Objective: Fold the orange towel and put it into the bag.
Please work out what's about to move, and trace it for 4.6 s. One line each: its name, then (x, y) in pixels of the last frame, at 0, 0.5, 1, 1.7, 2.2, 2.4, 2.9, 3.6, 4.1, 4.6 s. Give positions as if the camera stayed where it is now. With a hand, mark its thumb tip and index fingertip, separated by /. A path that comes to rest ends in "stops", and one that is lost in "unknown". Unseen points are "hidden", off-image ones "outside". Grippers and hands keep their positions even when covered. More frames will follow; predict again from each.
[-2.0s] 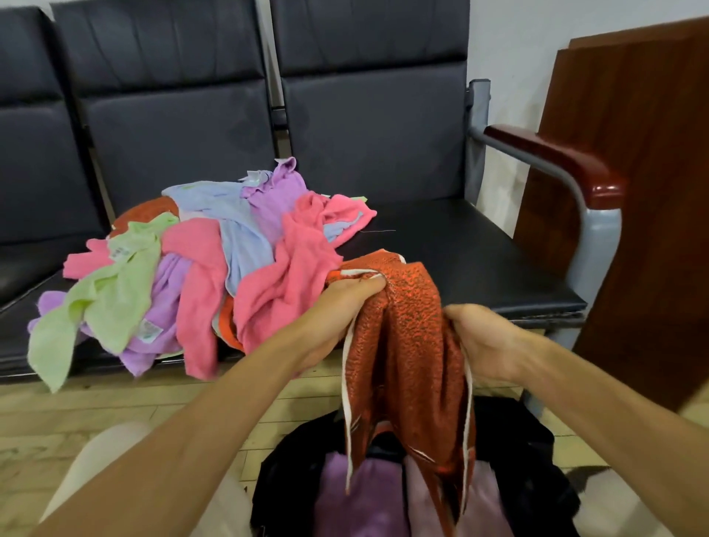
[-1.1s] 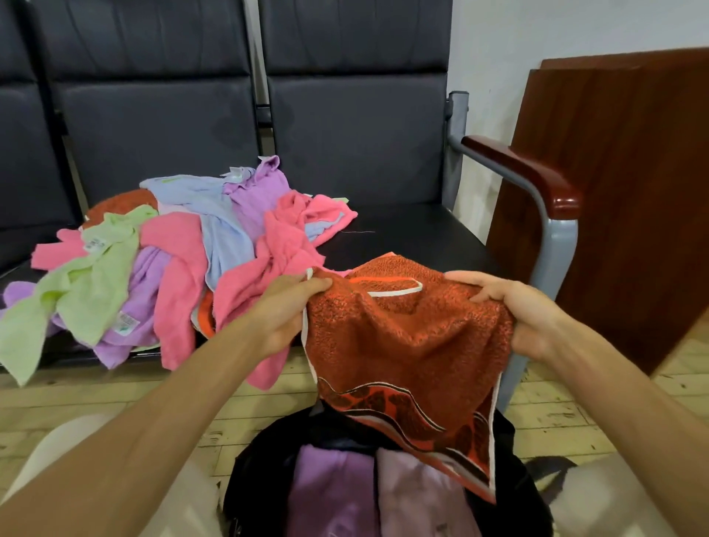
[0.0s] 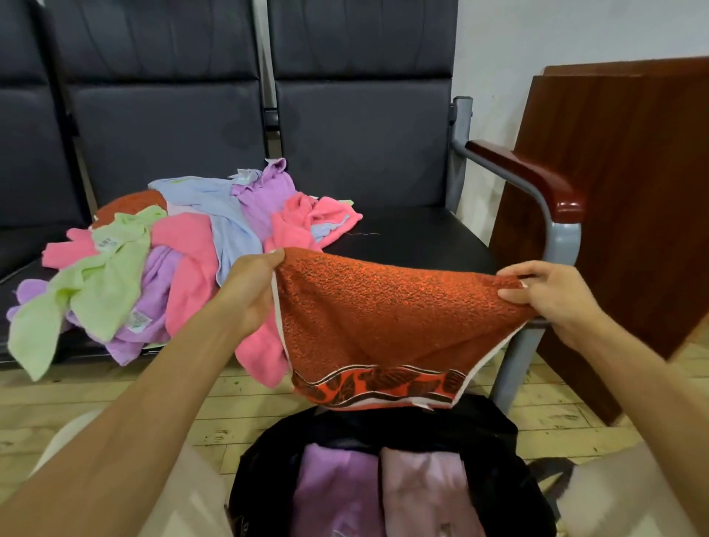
orange leaf-patterned towel: (390, 327) (393, 354) (408, 327) (408, 283) (415, 257) (413, 252) (410, 230) (405, 280) (403, 283) (402, 286)
left hand: (286, 252)/(297, 256) (268, 251)/(280, 253) (291, 242)/(295, 242) (287, 175)/(289, 171) (287, 123)/(280, 123) (273, 119)/(282, 131) (307, 140)/(313, 147) (321, 273)/(325, 271) (328, 304)/(336, 314) (334, 300)/(322, 298)
right hand: (501, 293)/(497, 277) (502, 268)/(502, 250) (530, 247)/(516, 235) (537, 192)/(547, 167) (569, 139)/(575, 138) (583, 130)/(556, 130) (524, 147)/(506, 146) (496, 257)/(479, 250) (491, 286)/(485, 296) (477, 281)/(500, 299)

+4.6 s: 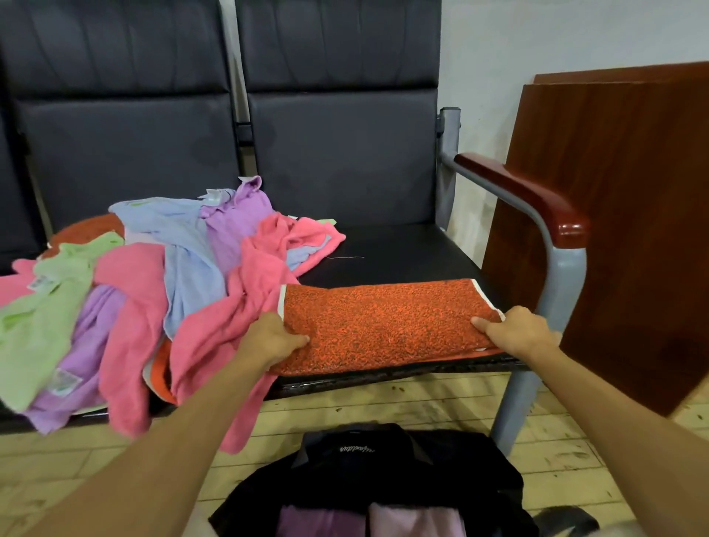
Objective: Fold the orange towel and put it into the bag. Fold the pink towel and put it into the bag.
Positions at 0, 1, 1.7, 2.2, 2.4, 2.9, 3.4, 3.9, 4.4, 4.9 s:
orange leaf-patterned towel: (385, 323) (434, 327) (452, 326) (400, 340) (382, 355) (357, 522) outside outside outside outside
pink towel: (235, 316) (235, 316) (235, 316) (235, 316) (235, 316) (235, 316) (235, 316) (235, 316) (235, 316) (255, 330)
left hand: (307, 341)/(294, 339) (408, 258)/(408, 257) (419, 314)/(430, 298) (349, 343)/(369, 352) (346, 344)/(365, 356) (314, 501)/(319, 505) outside/(261, 532) outside (295, 484)/(305, 498) (219, 333)/(221, 309)
right hand: (471, 315)/(498, 335) (490, 319)/(475, 319) (467, 312)/(461, 318) (432, 309)/(414, 300) (425, 324)/(402, 330) (388, 487)/(383, 468) outside/(359, 519) outside (341, 466)/(336, 466) (297, 338)/(293, 322)

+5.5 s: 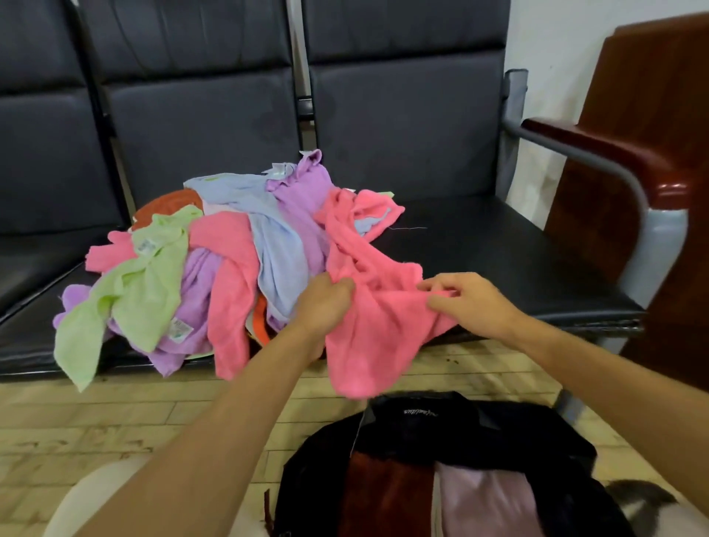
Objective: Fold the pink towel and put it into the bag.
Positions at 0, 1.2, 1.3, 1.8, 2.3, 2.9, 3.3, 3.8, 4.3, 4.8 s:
pink towel: (374, 304) (446, 373) (440, 374) (456, 363) (495, 375) (457, 433) (471, 361) (451, 386) (461, 366) (447, 366)
left hand: (352, 279)/(357, 283) (447, 363)/(482, 340) (439, 353)/(472, 341) (456, 332)/(456, 332) (486, 390)/(503, 390) (398, 305)/(407, 301) (371, 304)/(383, 301) (363, 292)/(355, 313) (346, 279)/(359, 278) (320, 276)/(308, 265)
right hand: (426, 303)/(434, 310) (469, 325)/(466, 347) (459, 335)/(455, 353) (526, 276)/(505, 290) (520, 313)/(505, 287) (550, 290)/(534, 289) (575, 288)/(545, 286) (583, 278)/(590, 310) (599, 275)/(593, 252) (604, 274)/(603, 256)

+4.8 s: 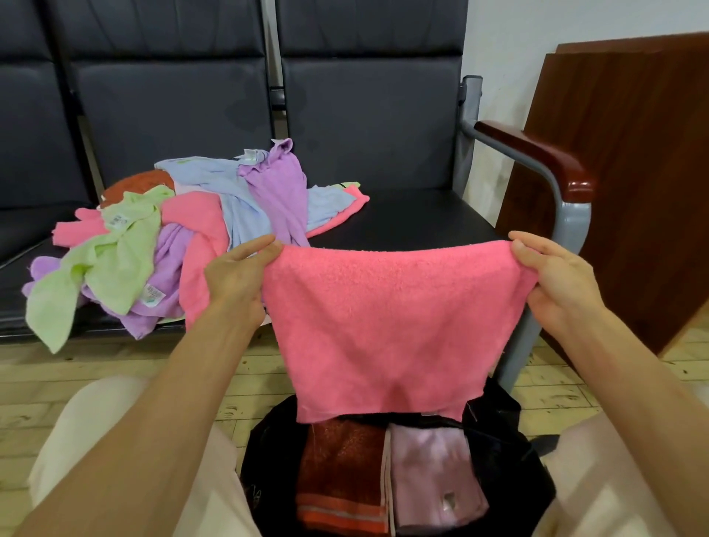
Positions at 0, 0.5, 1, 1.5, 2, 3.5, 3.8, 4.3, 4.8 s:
pink towel: (390, 327) (401, 345) (388, 335) (390, 265) (413, 244) (402, 260) (400, 264) (396, 269) (395, 270)
left hand: (281, 245)/(271, 236) (282, 260)/(280, 248) (273, 257)/(263, 239) (241, 141)/(244, 136) (251, 102)/(260, 97) (302, 260)/(307, 260) (318, 286)/(322, 289) (333, 273)/(318, 271) (317, 235)/(312, 241)
right hand: (508, 247)/(507, 233) (504, 247)/(501, 238) (510, 258)/(512, 240) (540, 163)/(551, 157) (573, 99)/(556, 111) (499, 235)/(489, 240) (486, 260)/(488, 278) (474, 263)/(497, 274) (455, 259)/(473, 265)

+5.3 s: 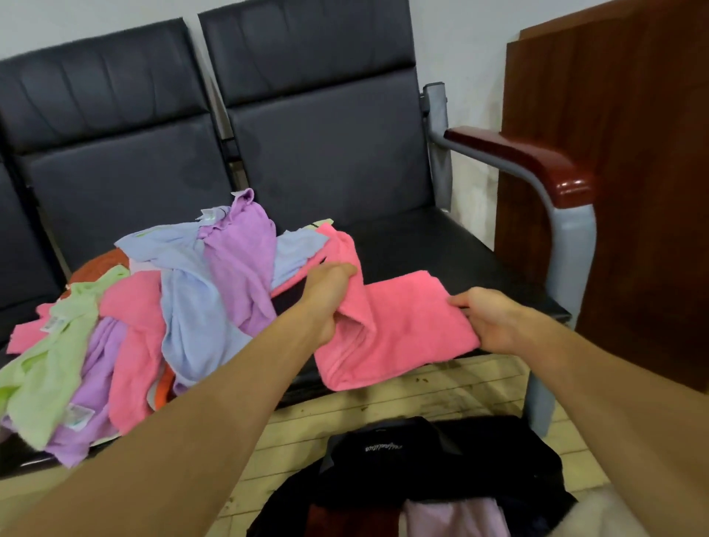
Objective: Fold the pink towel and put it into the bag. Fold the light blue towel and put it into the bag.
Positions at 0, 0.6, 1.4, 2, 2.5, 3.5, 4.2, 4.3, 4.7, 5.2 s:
pink towel: (382, 327) (413, 327) (373, 332) (438, 478) outside outside stops
light blue towel: (188, 299) (188, 299) (188, 299) (188, 299) (188, 299) (188, 299) (188, 299) (188, 299) (175, 296) (207, 267)
left hand: (353, 272)/(354, 266) (429, 300)/(446, 296) (329, 353)/(336, 356) (379, 443)/(381, 438) (420, 511)/(406, 503) (366, 467)/(381, 471) (149, 381)/(162, 368) (146, 376)/(155, 364) (151, 361)/(162, 345) (199, 322)/(200, 322)
right hand: (448, 303)/(443, 307) (443, 271)/(426, 301) (372, 279)/(362, 287) (468, 425)/(463, 423) (494, 516)/(499, 503) (424, 453)/(420, 458) (228, 330)/(224, 322) (215, 331)/(229, 312) (182, 310)/(216, 309) (245, 243)/(244, 241)

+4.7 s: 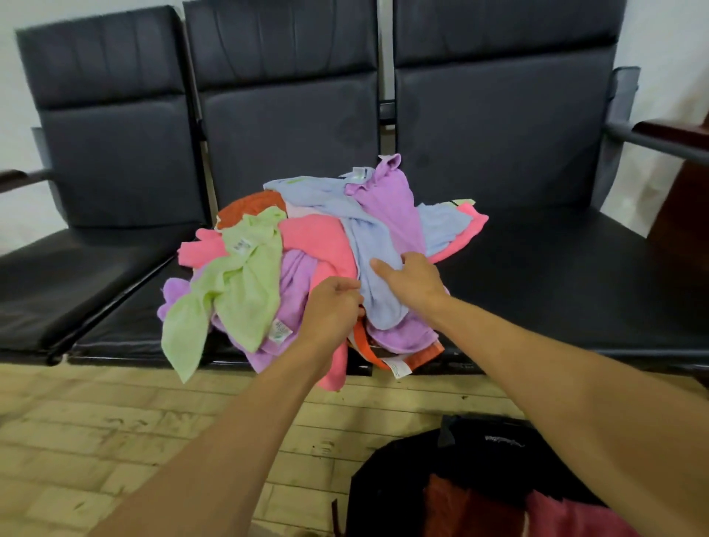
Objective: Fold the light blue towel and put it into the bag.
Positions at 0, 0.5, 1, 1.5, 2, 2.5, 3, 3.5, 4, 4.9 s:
light blue towel: (369, 244) (423, 223) (466, 276) (512, 326) (534, 372) (585, 399) (592, 410) (547, 385) (643, 441) (557, 371)
left hand: (354, 299)/(361, 287) (416, 272)/(427, 272) (494, 290)/(480, 291) (533, 305)/(523, 293) (594, 333)/(620, 358) (631, 405)/(616, 399) (605, 352)/(613, 370) (477, 320)/(484, 322) (566, 278)/(619, 259) (426, 274)/(445, 268)
right hand: (374, 258)/(393, 265) (492, 202)/(477, 201) (620, 313)/(643, 318) (653, 394)/(634, 397) (619, 357)/(624, 372) (698, 377)/(693, 366) outside/(681, 362) outside/(679, 365) outside outside

